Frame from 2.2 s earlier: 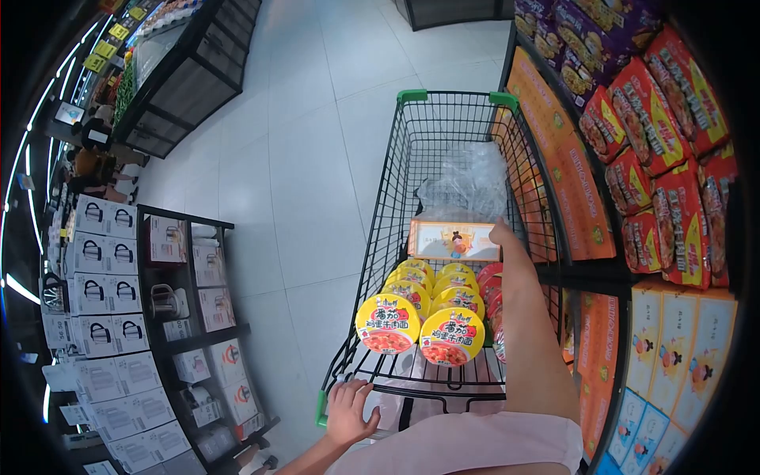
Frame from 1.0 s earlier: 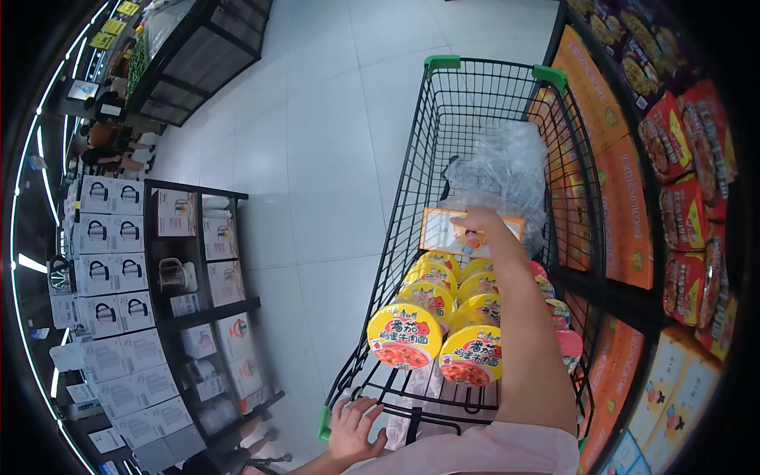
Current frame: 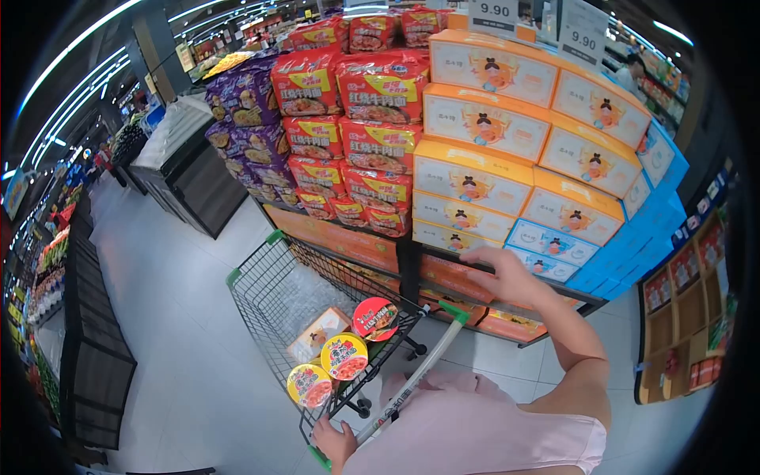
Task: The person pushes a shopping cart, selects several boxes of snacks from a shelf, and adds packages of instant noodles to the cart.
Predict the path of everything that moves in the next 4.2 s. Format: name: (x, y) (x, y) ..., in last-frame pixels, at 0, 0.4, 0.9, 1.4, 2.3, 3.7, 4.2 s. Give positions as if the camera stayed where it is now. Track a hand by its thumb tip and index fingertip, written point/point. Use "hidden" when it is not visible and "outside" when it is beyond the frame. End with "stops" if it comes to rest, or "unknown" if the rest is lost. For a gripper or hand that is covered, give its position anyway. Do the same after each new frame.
orange and white snack box: (493, 68) (493, 68) (493, 67) (492, 69) (455, 226) (415, 328) (408, 332)
left hand: (343, 425)/(327, 418) (371, 409)/(358, 394) (414, 374)/(408, 361) (421, 367)/(415, 354) (367, 319)/(346, 291) (333, 357)/(342, 347) (323, 366)/(332, 353)
right hand: (473, 277)/(466, 259) (554, 109)/(558, 84) (532, 81)/(536, 50) (525, 75)/(537, 51) (516, 205)/(510, 169) (479, 296)/(467, 276) (470, 310)/(460, 278)

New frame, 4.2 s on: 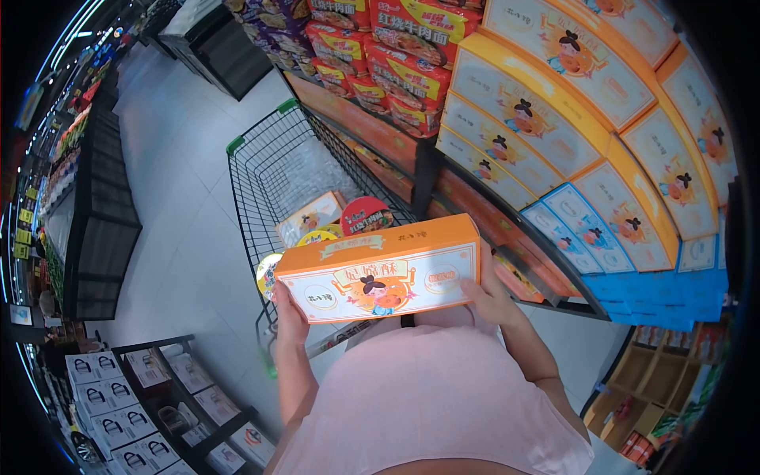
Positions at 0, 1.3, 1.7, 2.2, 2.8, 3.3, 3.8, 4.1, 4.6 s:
orange and white snack box: (378, 273) (297, 186) (291, 205) (300, 214) (303, 210) (310, 222) stops
left hand: (274, 281)/(292, 264) (309, 223)/(297, 160) (304, 224)/(295, 180) (307, 230)/(300, 192) (322, 211)/(319, 212) (424, 280)/(419, 275) (425, 288)/(425, 277) stops
right hand: (460, 282)/(467, 232) (418, 218)/(427, 187) (408, 250)/(419, 216) (408, 250)/(419, 220) (411, 250)/(419, 229) (494, 209)/(503, 190) (619, 85)/(646, 53) (615, 88)/(640, 59) unknown

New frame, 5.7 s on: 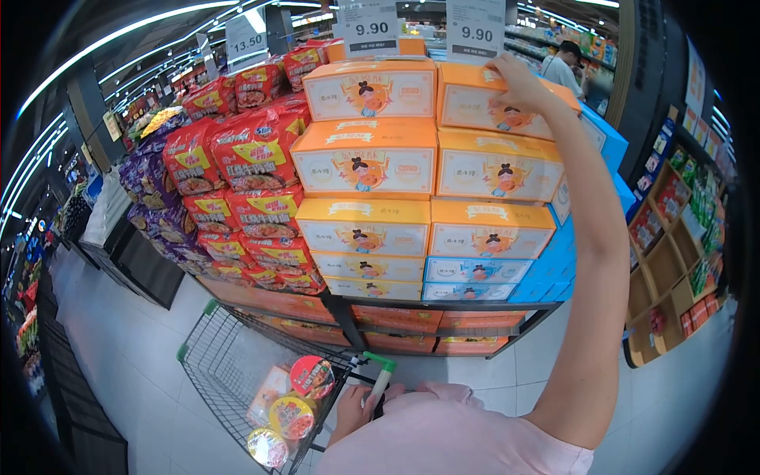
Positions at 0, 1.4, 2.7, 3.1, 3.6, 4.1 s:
orange and white snack box: (507, 104) (372, 384) (278, 395) (287, 399) (277, 409) (267, 427)
left hand: (374, 397)/(370, 391) (312, 411)/(315, 399) (252, 432)/(258, 423) (260, 432)/(264, 427) (257, 450)/(255, 446) (263, 456)/(252, 455)
right hand: (495, 100)/(487, 66) (414, 323)/(407, 315) (303, 368)/(299, 362) (308, 374)/(306, 370) (299, 384)/(296, 373) (290, 444)/(249, 424)

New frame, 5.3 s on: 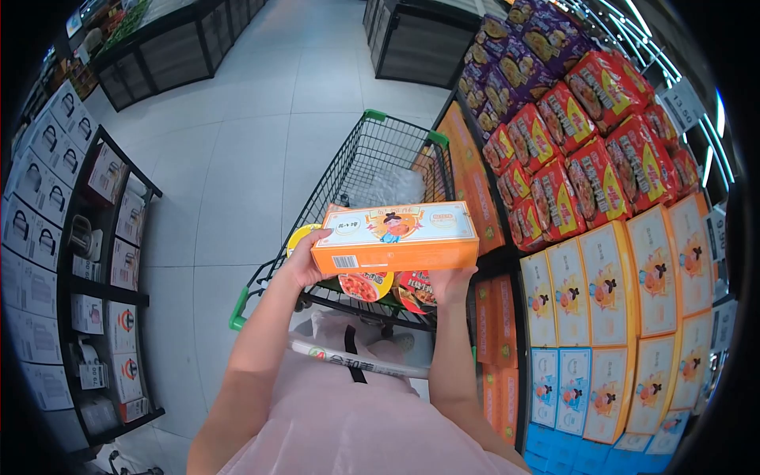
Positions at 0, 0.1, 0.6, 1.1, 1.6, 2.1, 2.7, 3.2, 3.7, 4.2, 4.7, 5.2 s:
orange and white snack box: (395, 237) (393, 238) (390, 238) (391, 239) (391, 240) (391, 241) (393, 242) (395, 227) (397, 227) (403, 233) (392, 245) (376, 238)
left hand: (326, 229)/(344, 237) (323, 227)/(341, 238) (319, 223)/(345, 237) (318, 224)/(346, 238) (320, 226)/(347, 240) (321, 227)/(348, 241) (323, 228)/(347, 240) (326, 230)/(327, 212) (334, 240)/(323, 206) (342, 249)/(325, 202) (294, 234)/(357, 237) (327, 259)/(337, 243)
right hand: (473, 267)/(454, 228) (478, 268)/(456, 228) (474, 263)/(463, 227) (473, 257)/(465, 228) (473, 257)/(467, 228) (473, 259)/(468, 229) (473, 260)/(468, 230) (482, 256)/(455, 231) (474, 250)/(457, 232) (464, 254)/(460, 234) (377, 292)/(379, 290) (364, 298)/(350, 289)

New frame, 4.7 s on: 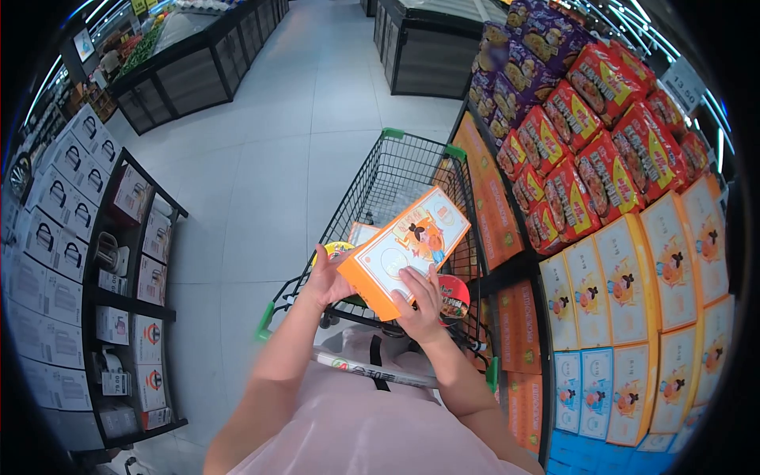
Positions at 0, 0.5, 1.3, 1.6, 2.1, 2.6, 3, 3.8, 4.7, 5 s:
orange and white snack box: (406, 251) (392, 245) (414, 268) (425, 294) (443, 234) (405, 240) (394, 240) stops
left hand: (313, 243)/(374, 245) (346, 267)/(356, 253) (370, 299)/(373, 269) (373, 315)/(389, 281) (363, 259)/(368, 258) (405, 315)/(414, 310) (406, 313)/(413, 308) (414, 313)/(419, 305) (409, 305)/(404, 308) (414, 298)/(409, 306)
right hand: (393, 296)/(394, 293) (382, 304)/(367, 293) (432, 294)/(433, 260) (454, 309)/(435, 292) (463, 268)/(466, 209) (414, 261)/(417, 219) (407, 257)/(414, 225) (392, 241)/(390, 220) (549, 318)/(557, 297) (657, 368)/(675, 355)

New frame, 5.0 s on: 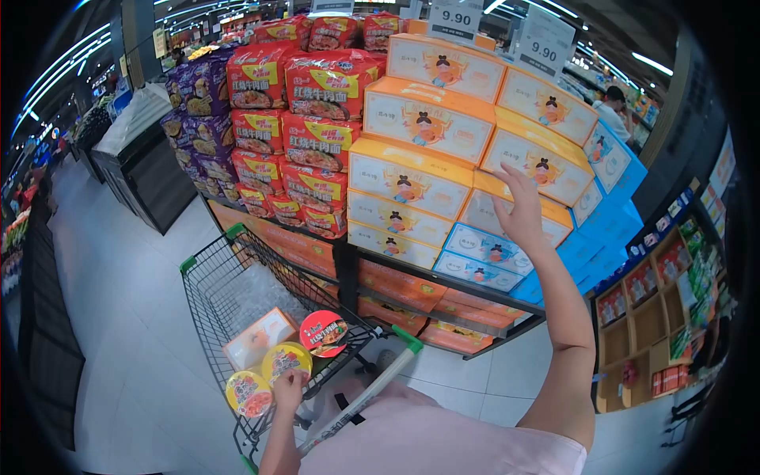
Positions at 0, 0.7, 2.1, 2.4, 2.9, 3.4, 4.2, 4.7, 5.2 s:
orange and white snack box: (427, 121) (426, 121) (308, 361) (288, 363) (278, 362) (277, 363) (268, 362) (270, 363) (292, 322)
left hand: (297, 370)/(303, 377) (298, 373)/(301, 377) (267, 386)/(246, 361) (234, 377)/(233, 374) (226, 378)/(229, 373) (225, 379)/(230, 376) (214, 389)/(210, 371) (225, 405)/(209, 383) (264, 379)/(240, 371)
right hand: (494, 199)/(495, 174) (463, 145)/(469, 104) (345, 351)/(330, 320) (311, 300)/(300, 315) (308, 314)/(299, 320) (307, 323)/(300, 318) (317, 347)/(293, 314) (318, 346)/(296, 314) (318, 298)/(316, 292)

